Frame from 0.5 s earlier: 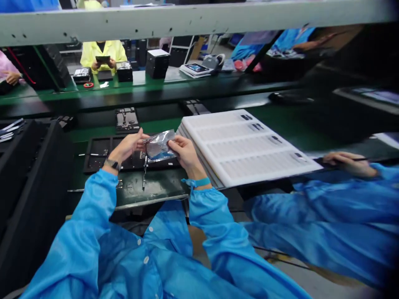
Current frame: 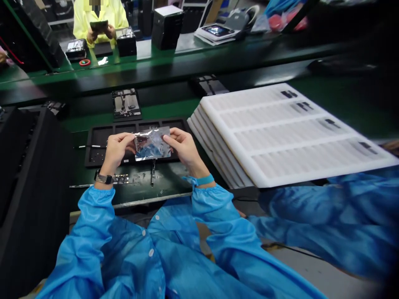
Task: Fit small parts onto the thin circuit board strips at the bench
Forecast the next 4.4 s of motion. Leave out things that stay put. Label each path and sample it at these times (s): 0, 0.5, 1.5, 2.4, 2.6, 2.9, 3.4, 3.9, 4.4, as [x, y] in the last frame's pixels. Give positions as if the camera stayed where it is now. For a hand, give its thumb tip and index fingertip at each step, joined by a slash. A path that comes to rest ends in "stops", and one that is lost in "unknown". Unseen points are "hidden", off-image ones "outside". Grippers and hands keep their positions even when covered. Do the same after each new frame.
small silvery anti-static bag: [153, 144] [143, 144] [140, 152] [131, 153] [127, 156] [128, 151] [131, 164] [135, 150] [127, 148]
left hand: [136, 135]/[136, 140] [140, 135]/[141, 138] [129, 142]/[129, 148] [124, 136]/[123, 142] [125, 137]/[124, 141] [125, 141]/[126, 142] [133, 148]/[132, 152] [123, 143]/[127, 145] [122, 136]/[119, 142]
right hand: [163, 135]/[163, 136] [145, 139]/[148, 143] [146, 140]/[149, 145] [138, 140]/[143, 141] [131, 144]/[136, 145] [131, 139]/[137, 140] [126, 144]/[137, 149] [138, 124]/[147, 135] [140, 140]/[134, 143]

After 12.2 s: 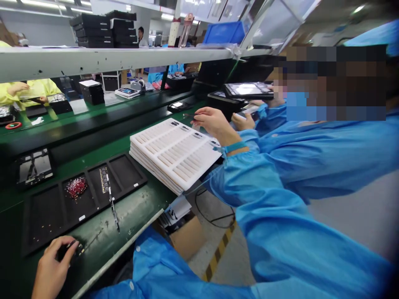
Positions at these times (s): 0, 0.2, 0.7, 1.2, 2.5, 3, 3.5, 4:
thin circuit board strip with cable: [66, 249] [60, 244] [41, 233] [71, 198] [82, 206] [74, 205] [82, 206] [80, 208]
small black part: [196, 125] [166, 137] [83, 208] hidden hidden hidden hidden hidden
left hand: [78, 240]/[73, 244] [69, 236]/[63, 237] [51, 231]/[48, 230] [77, 199]/[75, 195] [85, 204]/[88, 204] [77, 202]/[74, 197] [85, 202]/[86, 201] [79, 197]/[77, 196]
right hand: [191, 117]/[195, 115] [168, 136]/[167, 132] [70, 209]/[77, 201] [81, 198]/[85, 198] [84, 203]/[87, 206] [84, 201]/[89, 204] [85, 205]/[90, 207] [83, 203]/[88, 204]

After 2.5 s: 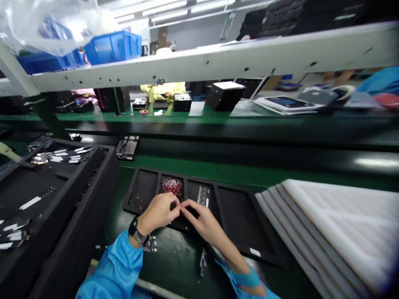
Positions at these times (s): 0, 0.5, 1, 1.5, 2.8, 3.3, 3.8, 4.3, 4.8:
thin circuit board strip with cable: [174, 205] [173, 202] [179, 209] [177, 209] [181, 217] [180, 217] [169, 205] [151, 172] [161, 180]
left hand: [178, 207]/[181, 209] [177, 202]/[174, 193] [184, 209]/[182, 206] [183, 200]/[177, 195] [189, 208]/[179, 202] [186, 206]/[177, 200] [172, 193]/[171, 187] [144, 173]/[142, 172] [162, 186]/[158, 180]
right hand: [180, 207]/[179, 210] [184, 207]/[184, 211] [184, 212]/[185, 216] [183, 208]/[183, 212] [184, 211]/[184, 212] [183, 208]/[185, 211] [192, 197]/[191, 200] [173, 202]/[174, 201] [176, 203]/[175, 202]

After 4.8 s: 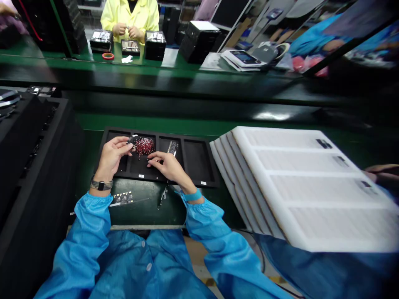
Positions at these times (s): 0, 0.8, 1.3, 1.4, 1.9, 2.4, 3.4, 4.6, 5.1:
thin circuit board strip with cable: [133, 140] [154, 152] [152, 153] [152, 153] [154, 155] [153, 156] [110, 138] [115, 141] [115, 141]
left hand: [134, 146]/[129, 140] [157, 159]/[146, 155] [157, 158]/[145, 155] [156, 158]/[145, 156] [156, 161]/[145, 156] [157, 163]/[147, 161] [118, 146]/[109, 149] [132, 198]/[133, 200] [141, 190]/[139, 193]
right hand: [148, 160]/[147, 160] [153, 162]/[152, 165] [153, 162]/[152, 165] [152, 163]/[151, 165] [152, 163]/[152, 165] [152, 164]/[152, 166] [158, 162]/[158, 155] [157, 160]/[156, 158] [158, 158]/[157, 161]

